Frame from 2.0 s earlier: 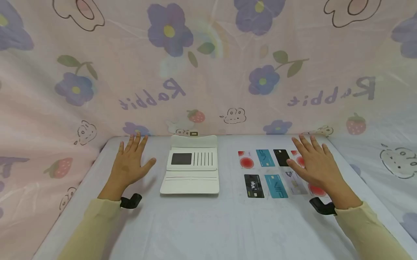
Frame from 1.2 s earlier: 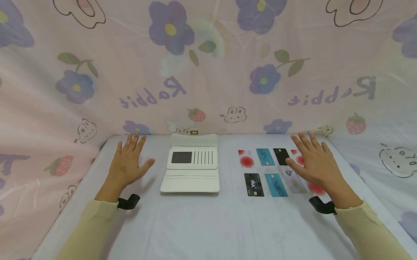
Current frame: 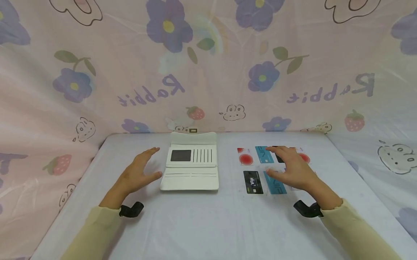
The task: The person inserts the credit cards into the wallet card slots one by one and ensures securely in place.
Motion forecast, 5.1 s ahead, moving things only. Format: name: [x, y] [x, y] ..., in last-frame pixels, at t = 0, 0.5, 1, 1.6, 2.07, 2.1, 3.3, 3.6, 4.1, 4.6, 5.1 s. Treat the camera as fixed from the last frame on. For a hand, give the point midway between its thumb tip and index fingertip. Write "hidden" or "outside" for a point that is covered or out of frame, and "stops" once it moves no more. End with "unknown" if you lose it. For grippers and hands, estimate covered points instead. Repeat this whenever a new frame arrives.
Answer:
black VIP card: [253, 182] [253, 182] [253, 182] [253, 181] [253, 181] [253, 181] [253, 181] [250, 179] [236, 173] [218, 164] [200, 164]
left hand: [161, 161] [167, 169] [169, 171] [169, 172] unknown
right hand: [268, 161] [256, 175] [252, 180] [251, 183] [251, 183] [251, 183] [251, 173] [249, 171] [242, 165] [225, 160] [208, 161]

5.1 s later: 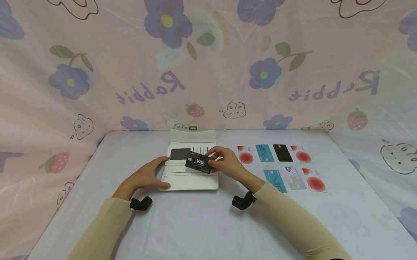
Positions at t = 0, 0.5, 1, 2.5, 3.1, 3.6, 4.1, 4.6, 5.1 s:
black VIP card: [199, 162] [185, 160] [182, 160] [178, 165] [178, 167] stops
right hand: [208, 160] [196, 160] [192, 163] [188, 165] stops

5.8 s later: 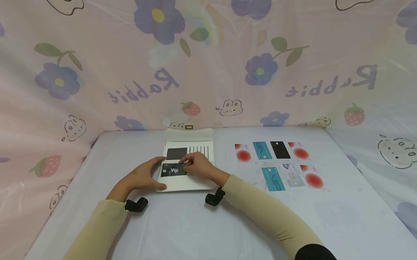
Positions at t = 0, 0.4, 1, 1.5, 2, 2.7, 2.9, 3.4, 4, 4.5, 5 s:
right hand: [183, 168] [183, 169] [182, 170] [181, 173] [183, 172] [183, 172] [184, 173] [184, 174] [184, 174] [188, 169] [203, 163]

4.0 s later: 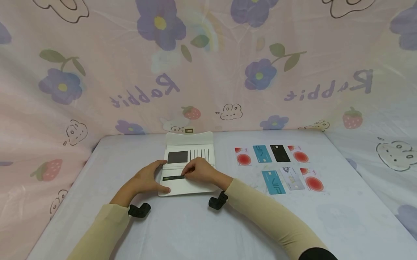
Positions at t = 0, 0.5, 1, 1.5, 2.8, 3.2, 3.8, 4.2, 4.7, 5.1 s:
white card with red circle: [243, 157] [243, 157] [243, 157] hidden [242, 154] [242, 154] [244, 153] [244, 155] [232, 151] [220, 153]
right hand: [185, 177] [188, 172] [204, 166] [223, 158] [238, 156] [238, 156] [241, 146] [242, 146] [238, 145] [227, 147]

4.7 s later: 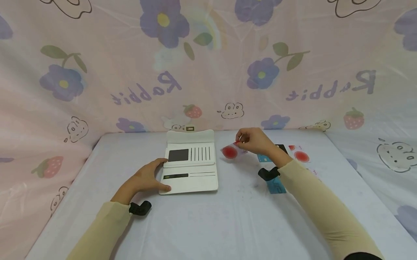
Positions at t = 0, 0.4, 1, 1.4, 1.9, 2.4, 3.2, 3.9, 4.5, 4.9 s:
white card with red circle: [233, 150] [221, 152] [204, 155] [194, 156] [187, 158] [183, 159] [181, 162] [177, 164] stops
right hand: [239, 144] [229, 146] [215, 152] [205, 157] [197, 160] [193, 161] [191, 163] [188, 164] [186, 164] [185, 165]

